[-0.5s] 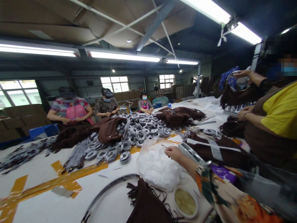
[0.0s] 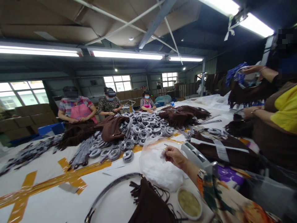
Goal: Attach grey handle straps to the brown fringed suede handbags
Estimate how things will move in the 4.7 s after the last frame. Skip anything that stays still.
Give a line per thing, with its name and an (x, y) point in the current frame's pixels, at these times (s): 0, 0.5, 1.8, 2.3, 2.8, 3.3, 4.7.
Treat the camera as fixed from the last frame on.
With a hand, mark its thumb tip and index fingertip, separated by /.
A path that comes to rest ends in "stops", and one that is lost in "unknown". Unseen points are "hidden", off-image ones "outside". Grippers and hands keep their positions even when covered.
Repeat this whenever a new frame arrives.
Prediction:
brown fringed suede handbag: (151, 211) outside outside outside outside outside outside
small white tissue paper piece: (163, 155) (134, 198) outside outside outside outside outside
right hand: (165, 154)/(167, 152) (133, 191)/(134, 195) outside outside outside outside outside

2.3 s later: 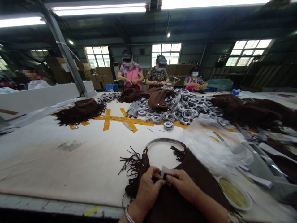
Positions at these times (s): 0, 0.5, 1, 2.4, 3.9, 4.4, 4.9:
brown fringed suede handbag: (175, 198) (174, 200) (174, 202) (176, 201) (178, 203) (179, 203) (175, 200)
small white tissue paper piece: (166, 172) (166, 170) (166, 169) (169, 169) (171, 180) (169, 184) (171, 178)
left hand: (163, 182)/(162, 173) (161, 179)/(162, 182) (159, 174)/(160, 177) (164, 180)/(165, 181) (165, 186)/(168, 188) (165, 186)/(168, 191) (164, 184)/(168, 188)
right hand: (166, 177)/(169, 186) (164, 177)/(163, 179) (166, 172)/(166, 176) (176, 179)/(164, 179) (178, 170)/(178, 175) (175, 180)/(174, 185) (177, 180)/(176, 181)

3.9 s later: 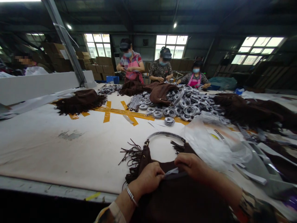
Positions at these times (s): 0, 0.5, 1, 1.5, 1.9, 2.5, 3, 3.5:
brown fringed suede handbag: (176, 193) (177, 194) (174, 190) (175, 194) (174, 194) (178, 188) (182, 187) (182, 190)
small white tissue paper piece: (171, 172) (169, 176) (171, 170) (173, 172) (174, 171) (165, 181) (157, 184) (161, 177)
left hand: (165, 178)/(167, 180) (165, 178)/(167, 182) (164, 175)/(167, 180) (162, 177)/(167, 181) (165, 178)/(167, 179) (163, 176)/(166, 188) (164, 175)/(161, 178) (161, 177)/(162, 183)
right hand: (179, 164)/(178, 168) (175, 173)/(173, 177) (177, 173)/(176, 174) (167, 175)/(167, 176) (168, 175)/(167, 176) (166, 179)/(163, 183) (159, 197)/(155, 179) (166, 176)/(162, 179)

